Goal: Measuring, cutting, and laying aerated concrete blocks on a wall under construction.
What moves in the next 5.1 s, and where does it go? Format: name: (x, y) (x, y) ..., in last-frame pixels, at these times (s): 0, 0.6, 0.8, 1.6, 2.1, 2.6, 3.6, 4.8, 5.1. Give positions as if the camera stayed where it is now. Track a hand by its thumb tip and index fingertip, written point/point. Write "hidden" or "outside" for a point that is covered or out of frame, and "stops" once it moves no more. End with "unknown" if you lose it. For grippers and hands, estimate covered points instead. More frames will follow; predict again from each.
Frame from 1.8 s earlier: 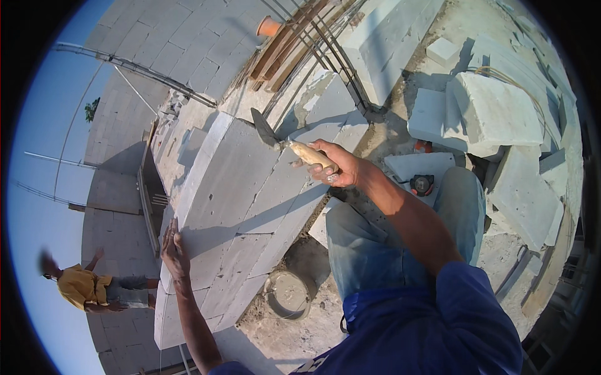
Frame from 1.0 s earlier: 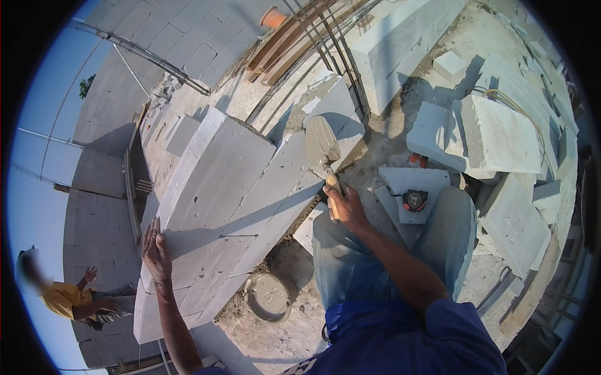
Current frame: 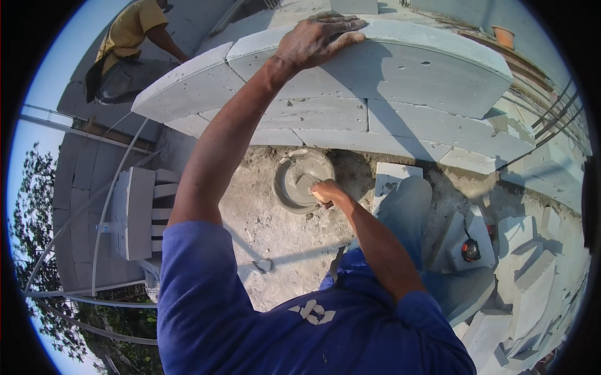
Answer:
mortar trowel with wooden handle: (309, 186) (414, 175) (479, 177) (474, 148) (323, 177) (315, 189) stops
cut aerated concrete block: (488, 339) (488, 339) (488, 339) (488, 339) (488, 339) (488, 339) (488, 339) (506, 321) (569, 238)
left hand: (361, 44)/(358, 27) (353, 42)/(349, 18) (349, 45)/(346, 21) (338, 45)/(338, 24) (326, 27)/(327, 17) (370, 40)/(371, 17) (461, 260)/(484, 247) (490, 332)/(532, 310) (560, 256)/(581, 187)
right hand: (309, 190)/(313, 196) (424, 214)/(421, 211) (478, 210)/(470, 215) (448, 172)/(465, 172) (315, 189)/(316, 193) (462, 319)/(467, 324) (453, 347)/(473, 339) (492, 357)/(528, 335) unknown

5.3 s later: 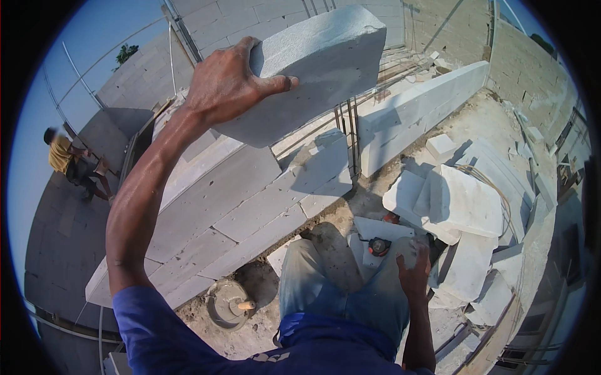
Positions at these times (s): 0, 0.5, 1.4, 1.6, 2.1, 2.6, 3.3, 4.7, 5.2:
cut aerated concrete block: (305, 80) (277, 75) (305, 121) (306, 126) (307, 128) (305, 128) (306, 129) (301, 129) (301, 129)
left hand: (294, 93)/(255, 58) (275, 67)/(250, 57) (303, 112)/(281, 105) (302, 120)/(278, 112) (304, 121)/(281, 111) (306, 121)/(283, 111) (273, 142)/(264, 118) (243, 131)/(243, 107) (267, 119)/(262, 117)
right hand: (404, 255)/(415, 240) (377, 270)/(385, 265) (372, 269)/(382, 267) (371, 269)/(382, 268) (372, 270)/(383, 268) (374, 270)/(385, 269) (371, 271)/(383, 267) (382, 331)/(383, 333) (414, 333)/(419, 336)

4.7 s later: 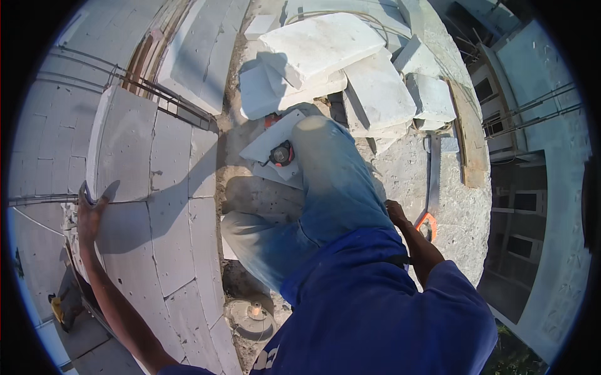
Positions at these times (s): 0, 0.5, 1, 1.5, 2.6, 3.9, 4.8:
claw hammer with yellow handle: hidden hidden (379, 102) (192, 145) (98, 118) (103, 127) (182, 79)
left hand: (100, 200)/(84, 184) (102, 171)/(103, 170) (101, 171)/(105, 174) (102, 168)/(105, 173) (102, 169)/(108, 177) (101, 175)/(105, 180) (120, 176)/(108, 171)
right hand: (375, 205)/(378, 205) (403, 183)/(409, 181) (367, 117)/(367, 127) (187, 155)/(194, 161) (109, 114)/(124, 103) (121, 134)/(134, 124) (172, 78)/(179, 85)

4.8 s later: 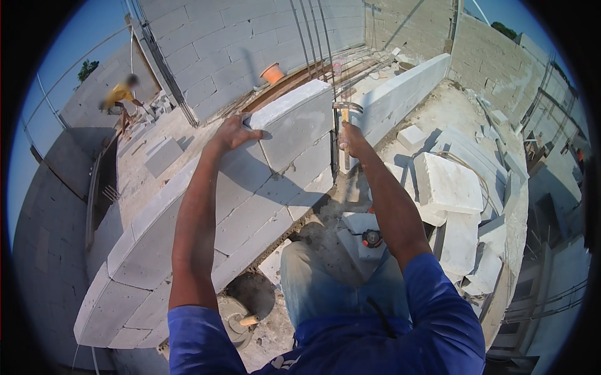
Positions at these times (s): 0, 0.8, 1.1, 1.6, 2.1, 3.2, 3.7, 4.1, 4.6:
claw hammer with yellow handle: (346, 127) (341, 123) (349, 124) (345, 131) (350, 130) (318, 167) (306, 96) (319, 83) (443, 269)
left hand: (264, 139)/(251, 125) (259, 138)/(245, 127) (262, 134)/(244, 127) (257, 119)/(249, 124) (261, 119)/(248, 121) (258, 122)/(249, 119) (261, 118)/(247, 116) (259, 118)/(250, 119) (253, 113)/(243, 118)
right hand: (340, 119)/(340, 128) (340, 120)/(340, 130) (340, 122)/(340, 131) (346, 127)/(345, 137) (350, 127)/(349, 137) (313, 178)/(313, 189) (312, 111)/(328, 114) (326, 100)/(340, 110) (437, 273)/(435, 285)

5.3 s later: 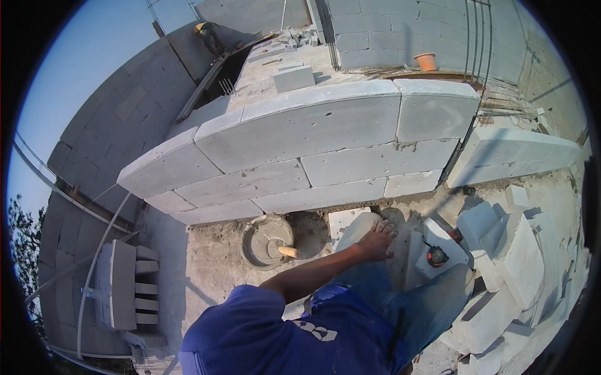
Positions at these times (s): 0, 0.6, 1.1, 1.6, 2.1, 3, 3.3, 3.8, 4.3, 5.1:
mortar trowel with wooden handle: (279, 249) (279, 249) (279, 249) (279, 249) (279, 249) (292, 245) (309, 243) (297, 236) (380, 190) (407, 169)
left hand: (398, 252)/(398, 234) (386, 270)/(388, 254) (382, 265)/(383, 253) (377, 254)/(375, 243) (286, 304)/(258, 301) (294, 307)/(264, 307) (294, 307)/(264, 307) unknown
right hand: (419, 338)/(422, 335) (437, 311)/(437, 312) (424, 340)/(418, 346) (414, 357)/(417, 361) (388, 255)/(397, 243) (311, 246)/(316, 242) (330, 242)/(337, 235) (326, 241)/(323, 231) (395, 217)/(399, 207) (381, 168)/(396, 177)

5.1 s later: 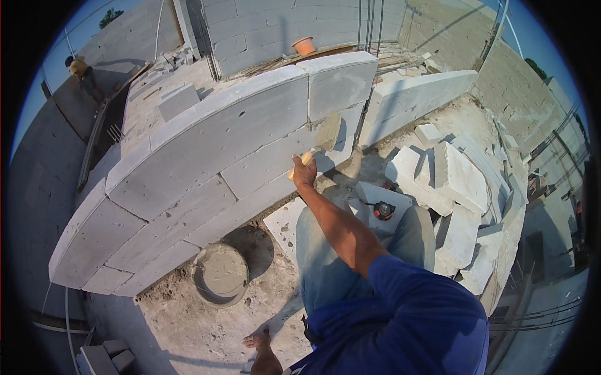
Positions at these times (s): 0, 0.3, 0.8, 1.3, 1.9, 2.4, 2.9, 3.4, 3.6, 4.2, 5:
mortar trowel with wooden handle: (319, 144) (295, 147) (292, 140) (257, 158) (238, 273) (262, 237) (389, 188) (417, 229) (424, 251) (448, 282) (484, 287)
right hand: (294, 154)/(309, 157) (260, 152)/(268, 158) (274, 157)/(274, 164) (233, 185)/(241, 188) (265, 268)/(254, 255) (283, 228)/(274, 223) (388, 214)/(397, 212) (405, 257)/(411, 254) (407, 277)/(416, 275) (439, 321)/(444, 317) (472, 315)/(477, 319)

